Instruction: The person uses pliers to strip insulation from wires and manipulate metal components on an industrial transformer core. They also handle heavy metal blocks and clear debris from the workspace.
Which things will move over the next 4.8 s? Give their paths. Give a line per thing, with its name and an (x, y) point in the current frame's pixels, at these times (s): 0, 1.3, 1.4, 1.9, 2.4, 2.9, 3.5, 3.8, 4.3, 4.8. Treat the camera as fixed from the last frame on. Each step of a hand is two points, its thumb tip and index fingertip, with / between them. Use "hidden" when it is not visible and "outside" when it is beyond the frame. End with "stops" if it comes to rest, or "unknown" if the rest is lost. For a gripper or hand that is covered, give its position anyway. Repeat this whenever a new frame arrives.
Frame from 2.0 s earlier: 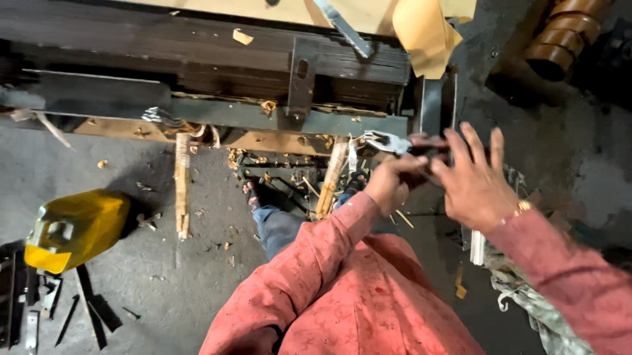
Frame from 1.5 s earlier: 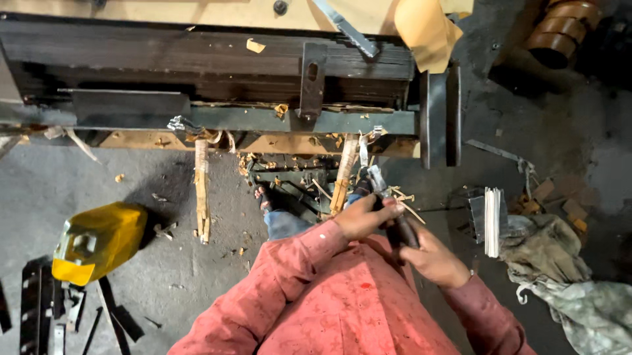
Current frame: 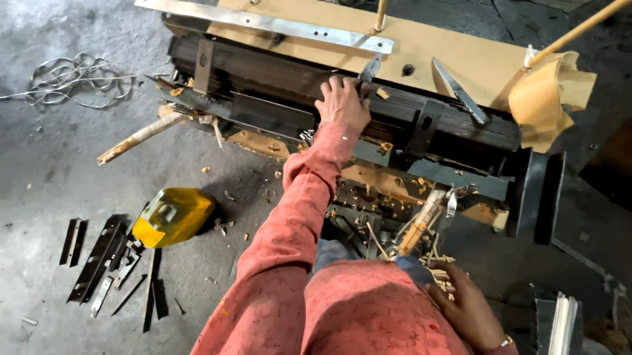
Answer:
dark steel channel block: (272, 116) (390, 209) (428, 203) (447, 197) (467, 199) (469, 198) (466, 194) (470, 185) (472, 188) (466, 195)
dark steel channel block: (536, 195) (560, 183) (557, 181) (545, 261) (535, 236) (596, 244) (518, 229) (541, 229) (510, 219) (532, 228)
left hand: (366, 102)/(352, 83) (394, 223)/(390, 220) (436, 217)/(424, 208) (451, 210)/(446, 198) (477, 220)/(466, 198) (476, 219)/(471, 193) (474, 214)/(472, 189) (476, 206)/(475, 177) (479, 207)/(481, 178) (475, 213)/(468, 184)
right hand: (428, 286)/(431, 265) (520, 206)/(551, 194) (524, 207)/(553, 199) (534, 270)/(545, 262) (543, 242)/(527, 226) (595, 256)/(572, 238) (557, 229)/(542, 211) (547, 233)/(538, 214) (519, 219)/(512, 210) (560, 225)/(539, 208)

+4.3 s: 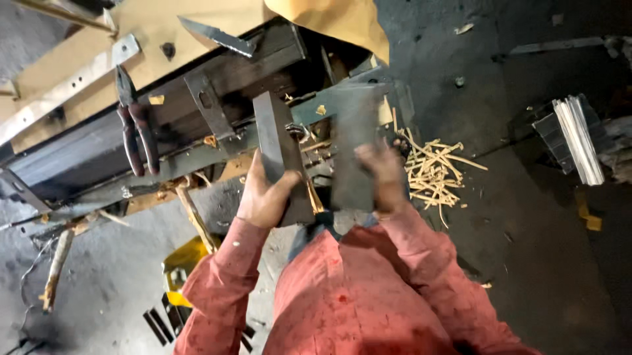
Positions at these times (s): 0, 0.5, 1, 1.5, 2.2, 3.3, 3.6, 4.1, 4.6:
dark steel channel block: (282, 158) (289, 163) (291, 164) (274, 165) (289, 157) (284, 164) (290, 156) stops
dark steel channel block: (357, 148) (359, 155) (359, 154) (347, 150) (342, 158) (354, 149) (403, 128) (424, 142) (447, 125)
left hand: (295, 173)/(285, 142) (301, 178)/(287, 150) (305, 183)/(285, 156) (289, 179)/(268, 151) (312, 180)/(267, 158) (304, 177)/(255, 153) (308, 175)/(272, 158) (312, 178)/(274, 150) (310, 175)/(280, 161)
right hand: (360, 145)/(358, 136) (374, 139)/(361, 127) (373, 141)/(369, 133) (356, 149)/(355, 133) (344, 154)/(344, 133) (358, 149)/(369, 116) (407, 132)/(421, 105) (417, 147)/(421, 124) (442, 136)/(471, 108)

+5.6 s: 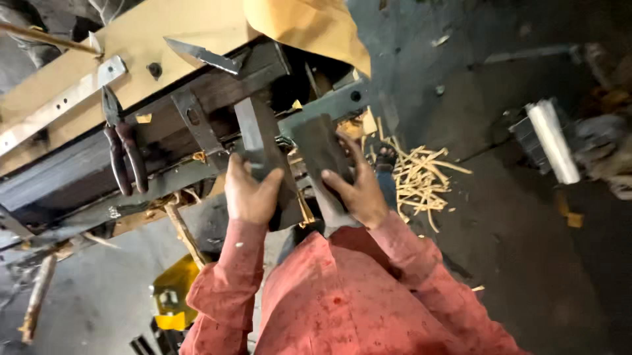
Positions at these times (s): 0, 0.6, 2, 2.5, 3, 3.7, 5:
dark steel channel block: (267, 160) (291, 207) (275, 183) (266, 248) (248, 248) (186, 205) (44, 151)
dark steel channel block: (326, 173) (411, 187) (237, 134) (342, 149) (390, 198) (366, 230) (398, 241)
left hand: (279, 168)/(256, 152) (312, 202)/(289, 198) (280, 181)/(272, 183) (266, 254)/(258, 248) (253, 244)/(244, 238) (204, 226)/(191, 219) (79, 156)/(62, 155)
right hand: (325, 169)/(344, 129) (412, 195)/(420, 168) (239, 126)/(256, 125) (334, 144)/(345, 135) (383, 213)/(381, 195) (359, 253)/(368, 234) (380, 261)/(392, 248)

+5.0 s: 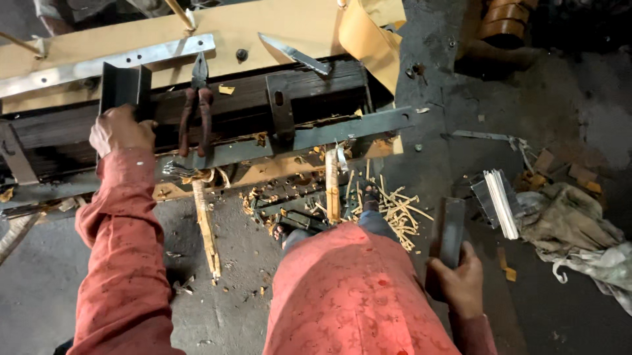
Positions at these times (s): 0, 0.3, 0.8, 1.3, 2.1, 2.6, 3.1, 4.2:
dark steel channel block: (124, 108) (127, 106) (125, 125) stops
dark steel channel block: (448, 242) (439, 240) (436, 246) (420, 249) (415, 240) (419, 239) (419, 230) (433, 201)
left hand: (152, 123)/(134, 118) (147, 116)/(128, 111) (332, 154)/(343, 164) (331, 156)/(341, 167) (342, 161)/(330, 153) (359, 144)/(346, 124) (352, 139)/(348, 129) (385, 104)/(393, 86)
right hand: (431, 259)/(441, 248) (426, 257)/(437, 246) (428, 265)/(437, 248) (421, 275)/(432, 256) (419, 267)/(431, 255) (421, 266)/(432, 252) (419, 256)/(433, 243) (425, 214)/(437, 211)

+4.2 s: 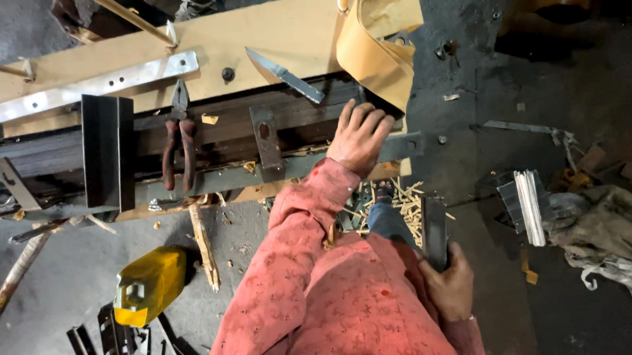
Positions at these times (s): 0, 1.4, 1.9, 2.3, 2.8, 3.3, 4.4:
dark steel channel block: (108, 151) (93, 150) (144, 256) (338, 237) (350, 240) (349, 251) (327, 260)
dark steel channel block: (433, 242) (432, 274) (437, 295) (401, 259) (351, 228) (381, 189) (414, 258)
left hand: (380, 137)/(390, 117) (120, 165)/(46, 163) (144, 271)/(152, 266) (308, 224)/(345, 230) (316, 226)/(349, 224) (314, 236)/(339, 222) (318, 253)/(320, 239)
right hand: (423, 257)/(437, 253) (422, 301)/(444, 282) (427, 314)/(440, 304) (397, 281)/(410, 253) (355, 254)/(364, 205) (348, 250)/(369, 205) (407, 260)/(413, 241)

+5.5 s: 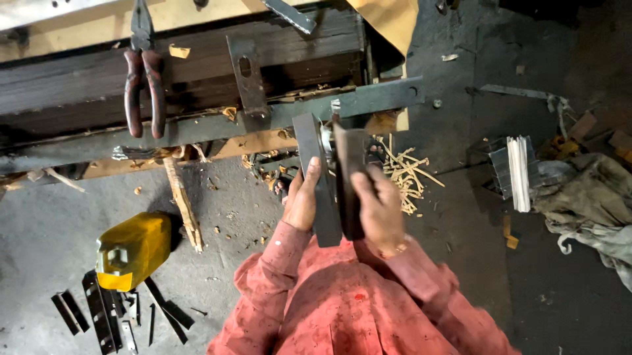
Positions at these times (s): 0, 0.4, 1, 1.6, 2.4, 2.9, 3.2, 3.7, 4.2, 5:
dark steel channel block: (317, 179) (312, 184) (310, 184) (314, 170) (278, 189) (277, 194) (306, 189) (300, 195) (289, 200) (319, 192)
dark steel channel block: (351, 180) (375, 192) (340, 188) (346, 188) (427, 191) (405, 198) (371, 195) (371, 192) (394, 197) (354, 195)
left hand: (313, 163)/(314, 160) (311, 167)/(318, 164) (310, 164)/(319, 162) (316, 149)/(317, 141) (300, 177)/(303, 171) (290, 180)/(287, 173) (307, 172)/(301, 155) (301, 177)/(289, 163) (285, 183)/(287, 175) (321, 178)/(319, 163)
right hand: (358, 178)/(358, 179) (405, 178)/(381, 168) (333, 181)/(326, 173) (343, 181)/(333, 173) (431, 174)/(421, 183) (427, 171)/(404, 164) (389, 185)/(369, 181) (381, 178)/(366, 172) (407, 187)/(388, 180) (351, 182)/(340, 174)

